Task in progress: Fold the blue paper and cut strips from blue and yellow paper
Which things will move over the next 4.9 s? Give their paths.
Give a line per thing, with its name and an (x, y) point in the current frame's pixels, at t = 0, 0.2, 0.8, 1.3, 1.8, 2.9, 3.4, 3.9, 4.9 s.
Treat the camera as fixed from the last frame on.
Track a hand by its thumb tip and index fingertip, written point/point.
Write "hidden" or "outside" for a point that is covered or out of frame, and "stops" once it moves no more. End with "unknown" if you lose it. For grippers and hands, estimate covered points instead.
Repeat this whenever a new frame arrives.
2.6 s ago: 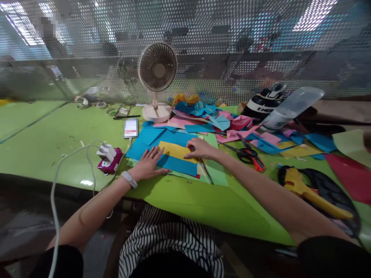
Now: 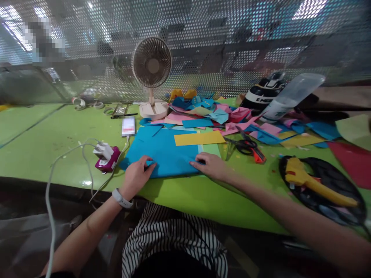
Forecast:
blue paper sheet: (169, 160) (170, 159) (172, 155) (172, 154) (171, 153) (171, 151) (170, 155) (170, 154) (174, 155)
left hand: (155, 164)/(152, 162) (156, 162)/(153, 160) (156, 159)/(155, 156) (157, 158)/(155, 155) (157, 156)/(155, 154) (157, 156)/(153, 153) (156, 157)/(155, 154) (162, 160)/(161, 151) (148, 208)/(153, 169)
right hand: (189, 160)/(199, 166) (191, 160)/(199, 166) (188, 166)/(184, 154) (182, 192)/(174, 165) (182, 188)/(174, 164) (182, 187)/(173, 163) (182, 191)/(173, 167) (182, 193)/(172, 169) (212, 195)/(203, 163)

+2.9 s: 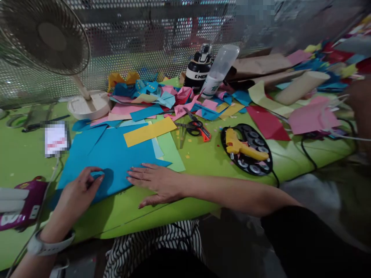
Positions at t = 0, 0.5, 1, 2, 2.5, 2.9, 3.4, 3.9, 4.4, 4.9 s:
blue paper sheet: (116, 170) (118, 175) (118, 175) (122, 175) (114, 179) (117, 173) (121, 177) (122, 175) (124, 181) (102, 143)
left hand: (103, 177)/(100, 173) (102, 180)/(102, 175) (109, 185)/(107, 171) (106, 255)/(98, 203) (95, 257)/(83, 210) (112, 246)/(110, 197) (114, 242)/(111, 198) (127, 226)/(124, 189) (128, 230)/(126, 190) (81, 167)/(75, 148)
right hand: (140, 209)/(127, 180) (141, 214)/(127, 184) (143, 214)/(128, 186) (174, 201)/(159, 168) (161, 194)/(149, 165) (151, 199)/(139, 171) (147, 172)/(147, 158) (137, 168)/(140, 157) (123, 172)/(133, 165) (133, 131)/(136, 130)

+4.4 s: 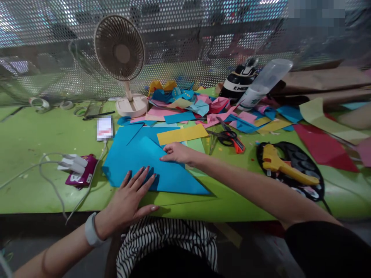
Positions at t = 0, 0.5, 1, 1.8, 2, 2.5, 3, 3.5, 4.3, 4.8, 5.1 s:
blue paper sheet: (157, 168) (151, 131) (166, 169) (166, 154) (164, 154) (164, 152) (167, 150) (168, 151) (165, 155) stops
left hand: (156, 209)/(158, 176) (131, 147)/(127, 133) (130, 169)/(150, 166) (142, 159)/(128, 167) (144, 158)/(132, 166) (144, 150)/(134, 149) (175, 188)/(176, 160) unknown
right hand: (156, 161)/(164, 157) (183, 125)/(181, 125) (191, 161)/(178, 157) (186, 156)/(201, 162) (183, 155)/(196, 159) (183, 153)/(186, 154) (184, 150)/(189, 152) (190, 145)/(188, 142) (176, 188)/(169, 161) stops

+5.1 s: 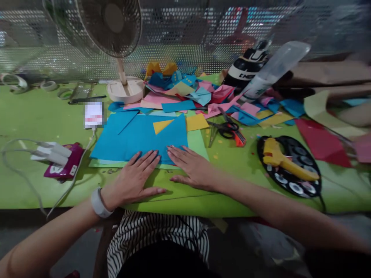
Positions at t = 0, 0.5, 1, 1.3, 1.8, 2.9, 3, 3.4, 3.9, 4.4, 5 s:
right hand: (171, 181)/(165, 153) (189, 167)/(181, 143) (170, 192)/(160, 161) (171, 191)/(162, 160) (171, 196)/(161, 161) (137, 165)/(150, 165) (137, 165)/(151, 164) (172, 162)/(186, 163) (168, 159)/(183, 158) stops

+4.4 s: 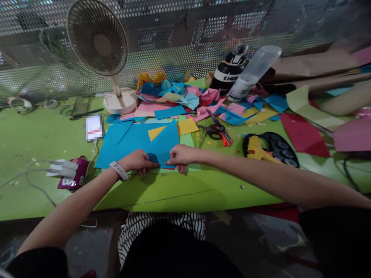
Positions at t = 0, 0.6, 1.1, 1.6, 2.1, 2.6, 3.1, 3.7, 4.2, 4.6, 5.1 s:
orange utility knife: (223, 134) (223, 134) (223, 133) (224, 133) (206, 126) (183, 136) (188, 151) (186, 154) (182, 155) (180, 157) (177, 159)
left hand: (162, 167)/(147, 172) (129, 172)/(114, 178) (161, 158)/(156, 146) (156, 161)/(152, 142) (156, 161)/(148, 145) (156, 162)/(150, 138) (156, 158)/(159, 147) stops
right hand: (160, 167)/(173, 165) (162, 165)/(174, 163) (200, 130)/(199, 128) (218, 134)/(217, 126) (204, 131)/(204, 127) (187, 140)/(183, 134) (192, 152)/(184, 146) (193, 155)/(185, 149) (188, 159)/(181, 151) (186, 161)/(178, 153) (181, 163)/(174, 155)

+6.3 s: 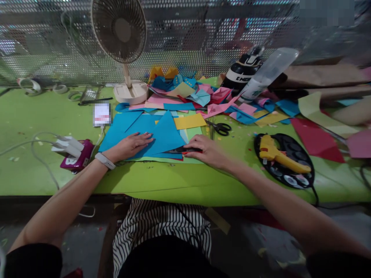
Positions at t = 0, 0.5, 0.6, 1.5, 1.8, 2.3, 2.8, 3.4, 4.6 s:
orange utility knife: (180, 151) (179, 152) (177, 151) (168, 154) (169, 156) (167, 155) (164, 157) (160, 158) (156, 158)
left hand: (147, 146)/(155, 140) (147, 146)/(155, 141) (147, 146)/(155, 141) (147, 147)/(155, 142) (147, 147)/(155, 142) (142, 146)/(145, 143) stops
right hand: (185, 154)/(182, 150) (183, 155)/(177, 150) (180, 155)/(176, 150) (171, 157)/(167, 153) (172, 158)/(167, 154) (170, 158)/(167, 153) (166, 159)/(163, 155) (163, 161)/(160, 155) (157, 161)/(153, 156)

